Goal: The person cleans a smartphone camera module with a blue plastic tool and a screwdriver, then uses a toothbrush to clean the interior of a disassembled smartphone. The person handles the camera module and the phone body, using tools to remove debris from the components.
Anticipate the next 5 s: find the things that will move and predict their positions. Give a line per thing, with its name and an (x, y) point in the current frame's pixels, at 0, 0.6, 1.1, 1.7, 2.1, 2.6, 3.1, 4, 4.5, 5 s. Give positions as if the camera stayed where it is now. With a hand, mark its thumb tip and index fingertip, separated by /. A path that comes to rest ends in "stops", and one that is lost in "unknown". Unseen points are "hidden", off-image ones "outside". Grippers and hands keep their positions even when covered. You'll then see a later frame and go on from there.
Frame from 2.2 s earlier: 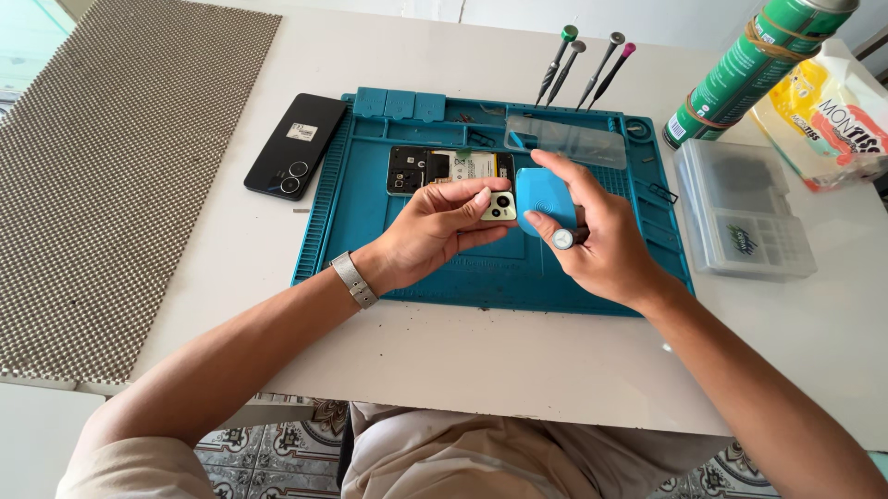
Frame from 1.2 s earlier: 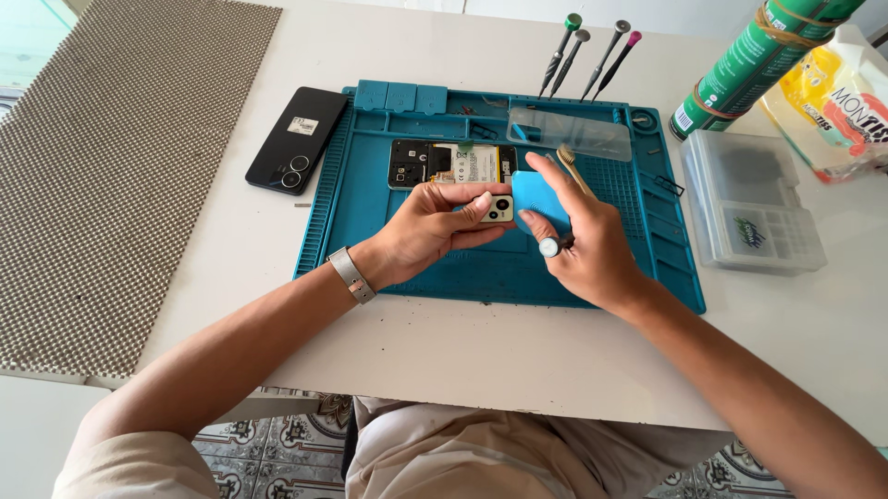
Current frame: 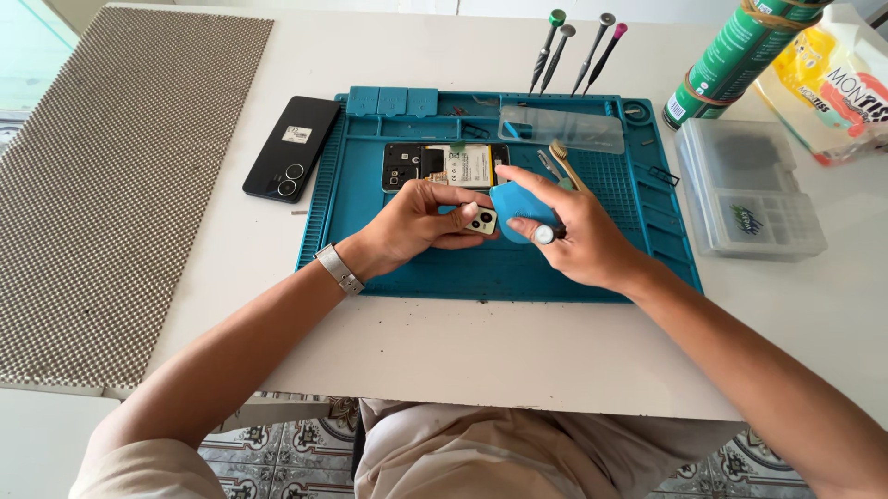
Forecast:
square smartphone camera module: (480, 220) (482, 217) (482, 220) (482, 233) (482, 236) (483, 238) (483, 236) (484, 200) (483, 195) (485, 211)
blue plastic pry tool: (520, 211) (524, 208) (517, 209) (515, 216) (515, 218) (513, 219) (515, 217) (535, 193) (533, 198) (527, 205)
black screwdriver with silver cap: (552, 231) (551, 234) (537, 240) (542, 236) (543, 235) (544, 234) (542, 229) (552, 220) (555, 225) (547, 227)
left hand: (476, 210)/(497, 209) (477, 210)/(498, 204) (479, 216)/(498, 210) (479, 224)/(494, 220) (479, 228)/(491, 233) (480, 227)/(489, 239) (481, 223)/(495, 229) (482, 203)/(496, 195) (475, 197)/(491, 190) (481, 206)/(492, 213)
right hand: (510, 225)/(499, 170) (526, 226)/(505, 164) (543, 239)/(501, 171) (507, 229)/(493, 171) (503, 234)/(491, 175) (503, 235)/(489, 181) (504, 234)/(492, 177) (518, 207)/(524, 154) (516, 211)/(525, 148) (512, 220)/(508, 168)

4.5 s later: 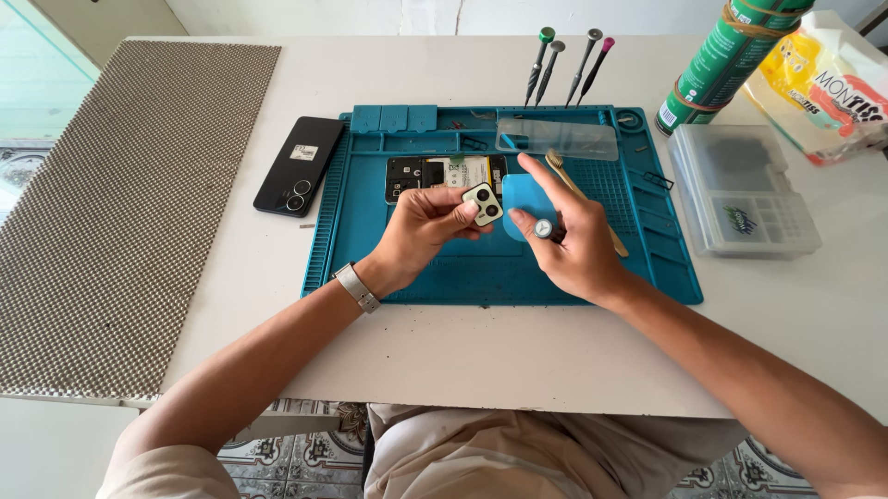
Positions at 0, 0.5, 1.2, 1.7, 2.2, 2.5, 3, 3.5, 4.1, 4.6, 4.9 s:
square smartphone camera module: (481, 204) (483, 219) (483, 226) (484, 244) (482, 248) (482, 250) (482, 255) (486, 259) (494, 233) (487, 224) (483, 215)
blue plastic pry tool: (529, 205) (523, 212) (519, 216) (517, 224) (511, 227) (506, 225) (509, 232) (509, 238) (531, 207) (540, 198) (540, 198)
black screwdriver with silver cap: (551, 230) (544, 232) (539, 235) (541, 236) (535, 244) (528, 246) (536, 244) (535, 247) (546, 221) (590, 221) (575, 255)
left hand: (474, 206)/(489, 199) (480, 215)/(491, 221) (481, 223)/(488, 230) (485, 240)/(492, 236) (485, 246)/(490, 243) (486, 248)/(487, 249) (485, 254)/(489, 252) (485, 255)/(486, 253) (486, 236)/(501, 224) (465, 226)/(489, 215) (460, 216)/(480, 205)
right hand: (512, 218)/(518, 157) (510, 227)/(504, 177) (515, 229)/(498, 184) (515, 232)/(489, 193) (529, 239)/(487, 203) (524, 240)/(482, 203) (515, 243)/(488, 212) (505, 257)/(486, 223) (548, 221)/(527, 179) (565, 180)/(560, 182) (541, 247)/(530, 206)

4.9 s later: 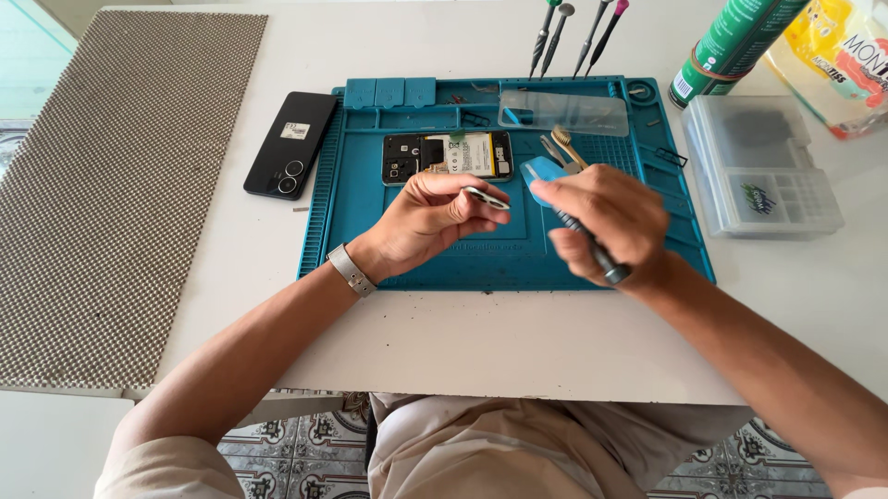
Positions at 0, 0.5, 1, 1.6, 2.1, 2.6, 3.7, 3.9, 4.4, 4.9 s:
black screwdriver with silver cap: (586, 241) (552, 255) (552, 255) (550, 263) (547, 262) (544, 272) (548, 244) (552, 238) (555, 231) (549, 239)
right hand: (549, 233)/(538, 189) (525, 231)/(517, 215) (523, 232)/(505, 213) (517, 234)/(502, 212) (515, 232)/(500, 209) (510, 238)/(493, 216) (510, 228)/(492, 214) (514, 223)/(493, 216) (521, 217)/(492, 214) (513, 226)/(494, 208)

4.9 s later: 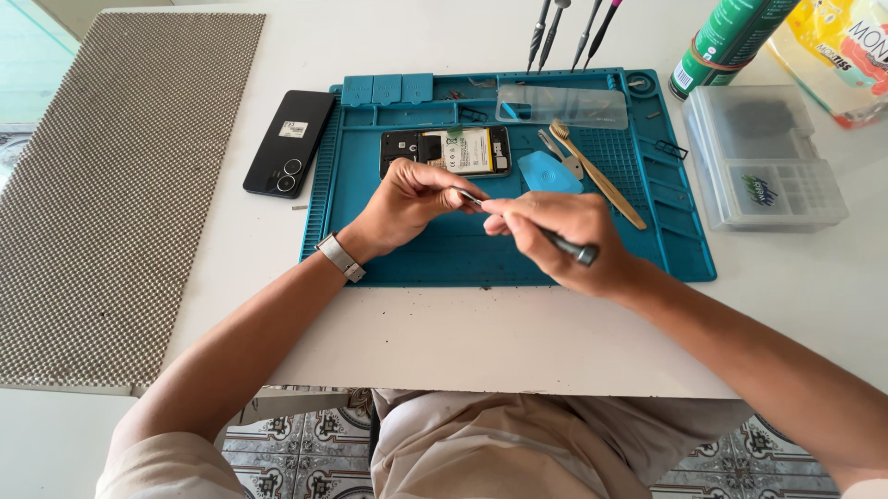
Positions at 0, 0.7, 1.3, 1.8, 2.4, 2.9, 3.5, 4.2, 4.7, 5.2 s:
square smartphone camera module: (469, 195) (471, 197) (472, 202) (481, 210) (488, 216) (491, 217) (489, 220) (485, 231) stops
black screwdriver with silver cap: (547, 234) (532, 257) (549, 219) (565, 215) (575, 231) (574, 231) (567, 233) (544, 242) stops
left hand: (464, 198)/(477, 192) (467, 196)/(479, 192) (465, 197)/(474, 196) (473, 205)/(486, 205) (479, 212)/(495, 208) (483, 213)/(499, 207) (483, 216)/(499, 213) (468, 223)/(492, 221) (472, 229)/(489, 229) (472, 231)/(490, 229)
right hand: (510, 221)/(492, 204) (499, 246)/(477, 216) (513, 208)/(488, 205) (546, 188)/(511, 210) (511, 230)/(508, 223) (510, 227)/(507, 224) (507, 229)/(504, 227) (503, 244)/(499, 242) (502, 253)/(498, 255) (504, 255)/(496, 254)

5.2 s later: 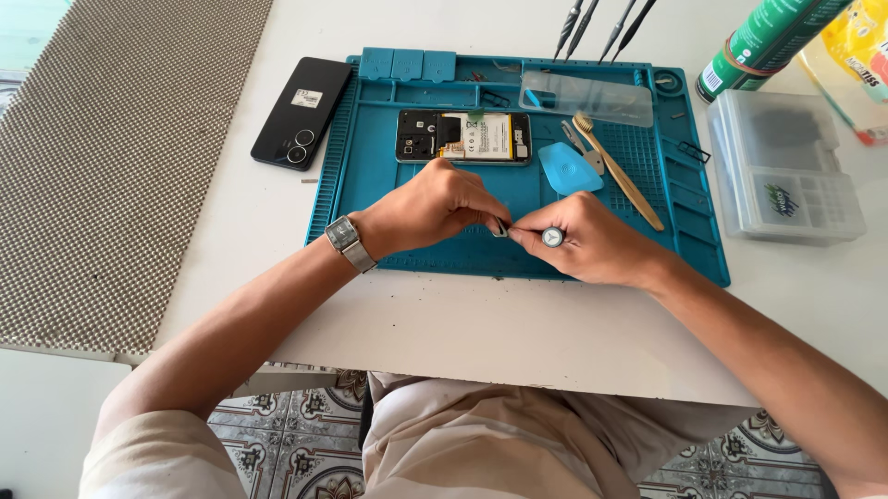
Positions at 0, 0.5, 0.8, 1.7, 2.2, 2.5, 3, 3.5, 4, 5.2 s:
square smartphone camera module: (499, 226) (500, 227) (500, 228) (502, 223) (513, 201) (525, 191) (524, 190) (520, 188) (522, 192) (529, 198)
black screwdriver with silver cap: (552, 236) (554, 234) (555, 231) (564, 223) (570, 191) (575, 181) (578, 187) (563, 197) (555, 198) (559, 189)
left hand: (486, 218)/(504, 218) (486, 220)/(508, 219) (494, 219)/(510, 217) (499, 215)/(524, 196) (513, 190)/(524, 171) (529, 222)/(540, 162) (525, 220)/(538, 162) (518, 213)/(530, 163) (519, 214)/(530, 165) (526, 221)/(537, 163)
right hand: (517, 245)/(508, 244) (517, 242)/(509, 243) (520, 241)/(512, 244) (526, 233)/(519, 236) (531, 205)/(518, 177) (540, 188)/(527, 175) (540, 203)/(523, 177) (537, 206)/(525, 172) (539, 203)/(526, 180) (554, 200)/(540, 182)

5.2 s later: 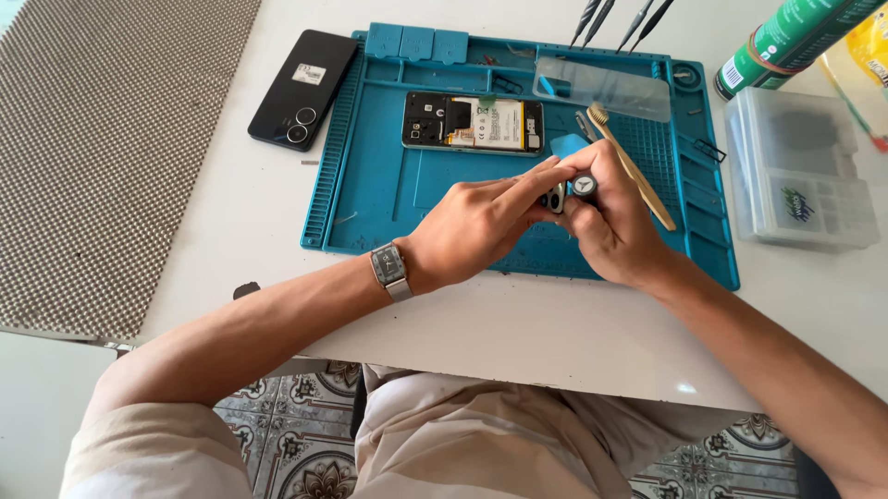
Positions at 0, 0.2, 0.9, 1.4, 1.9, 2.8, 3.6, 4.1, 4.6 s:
square smartphone camera module: (554, 197) (551, 194) (545, 192) (545, 189) (567, 185) (569, 199) (563, 191) (557, 181) (558, 185)
black screwdriver with silver cap: (584, 189) (578, 183) (572, 179) (577, 179) (613, 177) (611, 188) (621, 182) (630, 192) (624, 232)
left hand: (548, 221)/(569, 161) (548, 215)/(568, 160) (538, 212)/(560, 159) (542, 215)/(567, 152) (559, 242)/(564, 143) (563, 233)/(579, 160) (562, 225)/(568, 161) (558, 216)/(564, 148) (546, 209)/(564, 160)
right hand: (578, 200)/(565, 180) (572, 197)/(562, 176) (566, 191)/(558, 182) (565, 193)/(559, 175) (595, 194)/(586, 173) (603, 201)/(604, 194) (588, 193)/(593, 164) (621, 188)/(588, 163) (558, 226)/(594, 169)

